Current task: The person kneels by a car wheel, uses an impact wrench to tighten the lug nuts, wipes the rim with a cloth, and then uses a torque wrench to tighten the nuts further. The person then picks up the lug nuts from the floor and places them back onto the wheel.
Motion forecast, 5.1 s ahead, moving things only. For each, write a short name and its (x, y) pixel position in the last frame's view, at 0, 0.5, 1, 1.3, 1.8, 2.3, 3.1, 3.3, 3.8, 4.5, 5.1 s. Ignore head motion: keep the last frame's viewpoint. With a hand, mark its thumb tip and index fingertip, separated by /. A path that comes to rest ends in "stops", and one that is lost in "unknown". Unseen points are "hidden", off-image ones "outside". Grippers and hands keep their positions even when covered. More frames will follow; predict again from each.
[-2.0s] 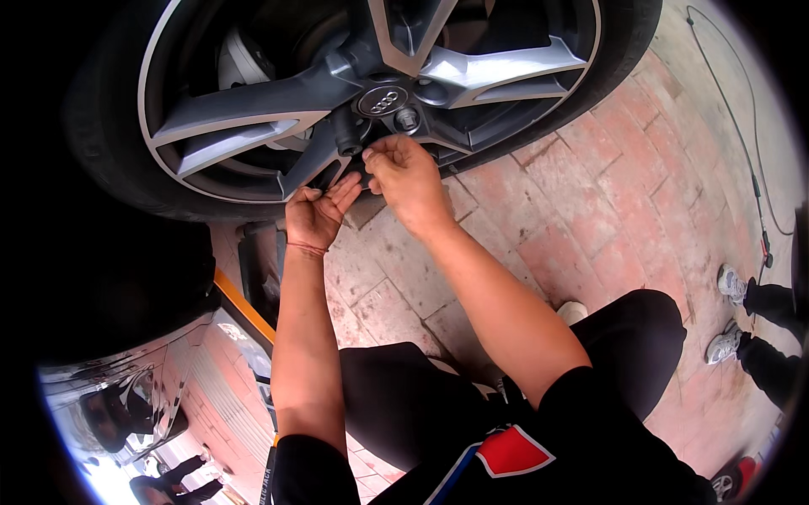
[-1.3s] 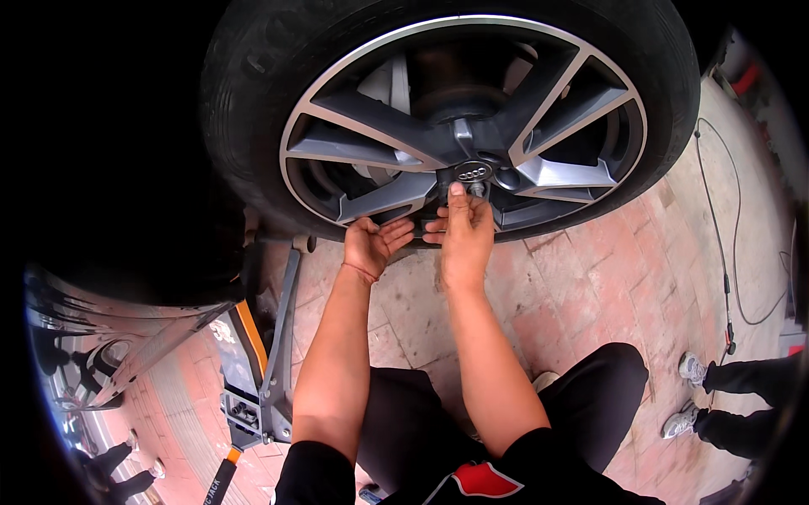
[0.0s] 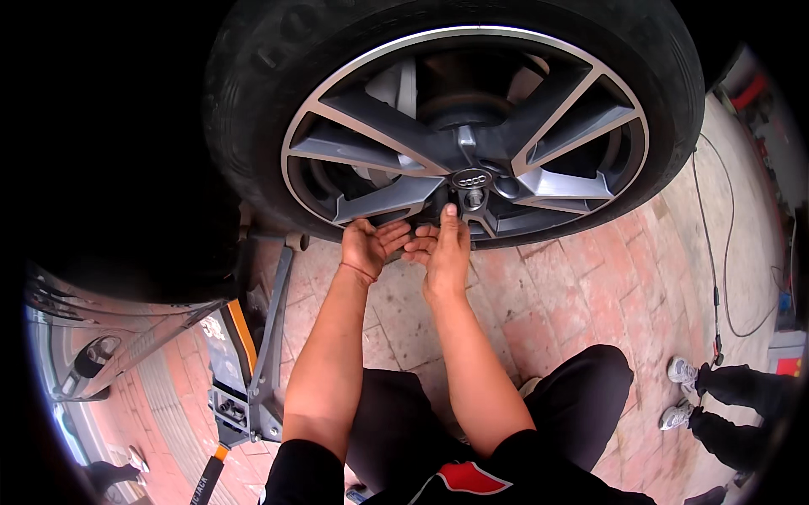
black deep socket: (441, 202) (476, 236) (475, 216) (473, 220) (475, 217) (476, 214) (478, 209) (478, 215) (513, 229) (478, 181) hidden
left hand: (371, 224)/(396, 220) (374, 224)/(399, 218) (372, 225)/(396, 219) (372, 225)/(396, 219) (372, 226)/(395, 219) (382, 227)/(395, 233) (461, 202)/(476, 215) (460, 190)/(478, 205) (473, 186)/(481, 199) (454, 261)/(446, 255) (388, 487)/(372, 475)
right hand: (456, 210)/(434, 216) (474, 246)/(468, 254) (483, 226)/(474, 240) (488, 229)/(464, 241) (491, 231)/(464, 238) (468, 230)/(468, 241) (478, 219)/(465, 228) (468, 226)/(476, 230) (506, 242)/(511, 248) (480, 169)/(476, 195) (440, 235)/(440, 237)

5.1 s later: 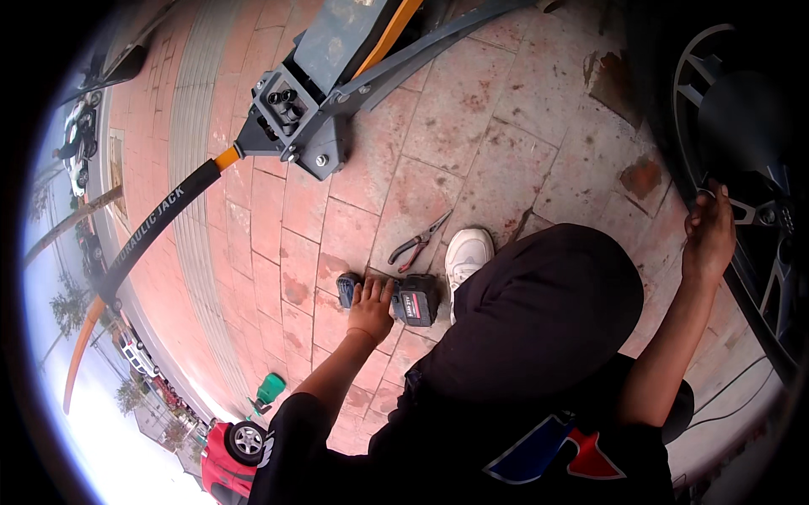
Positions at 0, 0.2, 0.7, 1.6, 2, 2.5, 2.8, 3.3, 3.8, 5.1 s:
black deep socket: hidden hidden hidden hidden hidden hidden hidden hidden (771, 203) (786, 267)
blue cordless impact wrench: (389, 298) (385, 295) (383, 199) (694, 283) (737, 324) (745, 287) (744, 285) (733, 305) (701, 220) (716, 276)
left hand: (388, 307)/(383, 283) (376, 301)/(376, 282) (398, 209)/(403, 200) (740, 192)/(712, 186) (781, 221)/(779, 258) (791, 229)/(785, 261) (793, 229)/(785, 263) (791, 252)/(780, 278) (755, 173)/(746, 195) (769, 243)/(760, 259)
right hand: (726, 190)/(711, 181) (663, 158)/(652, 156) (517, 184)/(511, 129) (684, 277)/(683, 264) (717, 320)/(737, 319) (724, 261)/(752, 271) (732, 272)/(757, 275) (720, 280)/(747, 283) (685, 212)/(718, 215) (701, 256)/(718, 256)

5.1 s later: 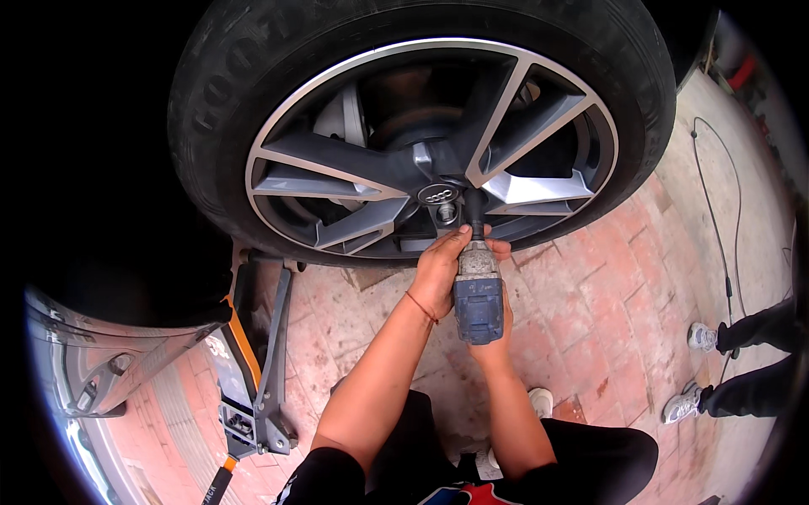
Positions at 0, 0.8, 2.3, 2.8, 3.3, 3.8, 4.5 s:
black deep socket: (475, 215) (476, 207) (405, 208) (405, 209) (430, 230) (455, 194) (453, 195)
blue cordless impact wrench: (479, 295) (491, 281) (426, 276) (421, 281) (444, 312) (472, 266) (461, 270)
left hand: (465, 225)/(490, 231) (474, 208)/(495, 221) (395, 211)/(431, 207) (397, 208)/(432, 211) (423, 239)/(458, 245) (453, 190)/(474, 199) (440, 194)/(475, 200)
right hand: (465, 301)/(477, 279) (470, 285)/(480, 266) (412, 286)/(428, 256) (409, 287)/(436, 249) (432, 310)/(453, 278) (446, 281)/(463, 252) (455, 276)/(477, 245)

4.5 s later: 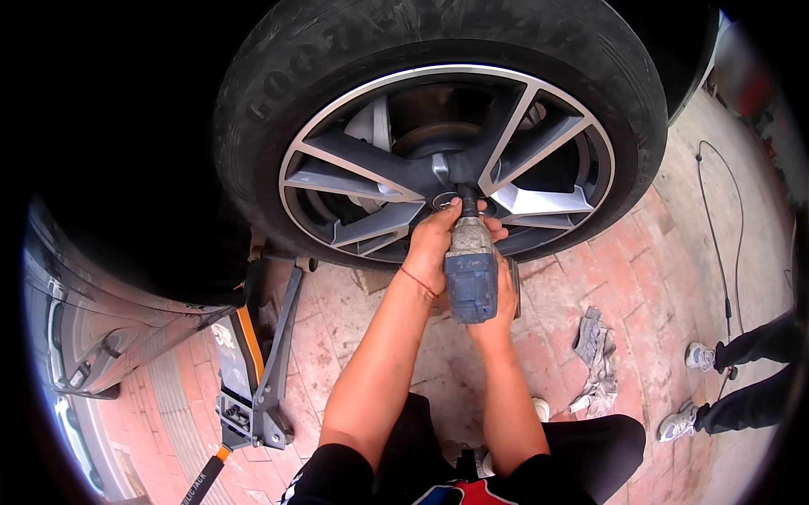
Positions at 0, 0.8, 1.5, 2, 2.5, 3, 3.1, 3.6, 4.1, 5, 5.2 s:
black deep socket: (468, 202) (490, 220) (485, 231) (430, 227) (432, 227) (440, 233) (434, 220) (430, 212) (427, 216) (460, 235) (461, 237)
blue cordless impact wrench: (470, 273) (499, 284) (492, 308) (436, 287) (437, 288) (447, 307) (445, 296) (435, 278) (431, 281) (466, 308) (465, 309)
left hand: (455, 202)/(486, 209) (487, 215)/(501, 230) (474, 237)/(496, 247) (422, 225)/(438, 234) (420, 229)/(444, 237) (432, 242)/(457, 251) (424, 231)/(451, 237) (416, 208)/(443, 213) (420, 215)/(448, 220) (461, 242)/(471, 251) (461, 241)/(474, 249)
right hand: (464, 279)/(486, 251) (476, 287)/(488, 268) (481, 302)/(493, 282) (431, 292)/(442, 269) (426, 296)/(447, 263) (441, 312)/(458, 281) (437, 304)/(452, 273) (422, 287)/(441, 255) (430, 293)/(455, 253) (452, 312)/(467, 288) (456, 310)/(475, 283)

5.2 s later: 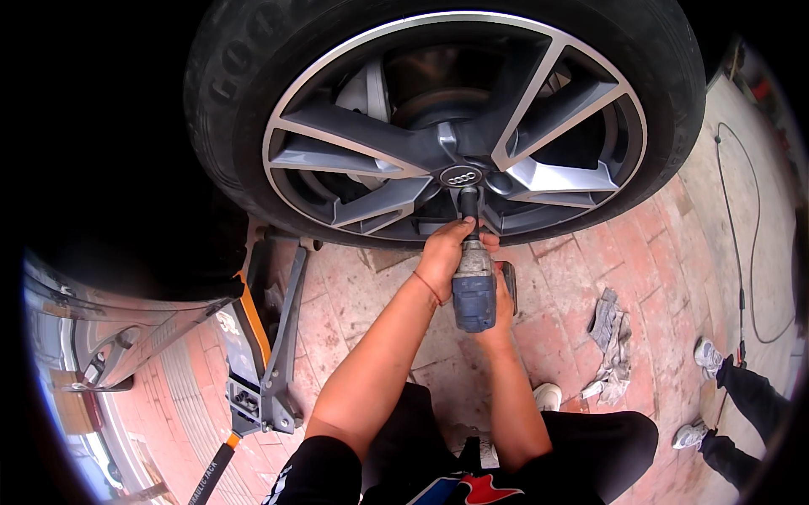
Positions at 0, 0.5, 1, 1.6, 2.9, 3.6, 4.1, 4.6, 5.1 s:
black deep socket: (469, 211) (472, 216) (471, 236) (529, 247) hidden hidden hidden hidden hidden
blue cordless impact wrench: (474, 290) (480, 291) (478, 307) (571, 302) hidden hidden hidden hidden hidden
left hand: (469, 216)/(484, 225) (464, 212)/(486, 222) (461, 209)/(481, 222) (472, 188)/(485, 198) (357, 457)/(349, 451) outside/(191, 483) (203, 499)/(194, 487) outside/(199, 496) outside/(198, 496)
right hand: (464, 291)/(485, 261) (471, 291)/(490, 262) (471, 307)/(488, 276) (565, 328)/(566, 307) (609, 341)/(619, 326) (599, 311)/(600, 307) (420, 332)/(418, 320) (350, 404)/(347, 394) (374, 379)/(373, 369)

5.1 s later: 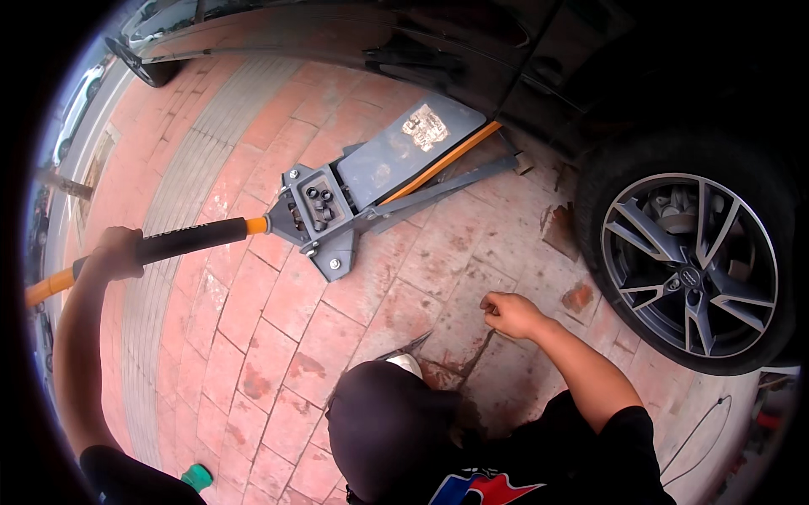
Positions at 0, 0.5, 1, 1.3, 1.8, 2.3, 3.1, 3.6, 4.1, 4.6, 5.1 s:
orange jack handle with black grip: (158, 247) (158, 243) (140, 242) (130, 251) (138, 235) (153, 232) (143, 232) (140, 235) stops
bunch of black lug nut caps: (321, 205) (321, 205) (321, 205) (321, 205) (321, 205) (321, 205) (321, 205) (321, 205) (300, 197) (305, 199) (403, 277)
left hand: (134, 271)/(132, 249) (129, 264)/(133, 243) (173, 247)/(173, 225) (175, 243)/(177, 230) (164, 248)/(166, 228) (158, 254)/(160, 230) (172, 251)/(172, 233) (181, 249)/(182, 214) (317, 197)/(304, 184) (325, 200)/(311, 198) (421, 256)/(413, 258)
right hand: (489, 317)/(487, 307) (500, 315)/(499, 305) (519, 305)/(519, 295) (523, 306)/(521, 297) (519, 308)/(518, 299) (521, 306)/(520, 296) (535, 299)/(535, 289) (553, 306)/(552, 296) (542, 318)/(541, 309) (531, 318)/(530, 309) (619, 328)/(612, 318)

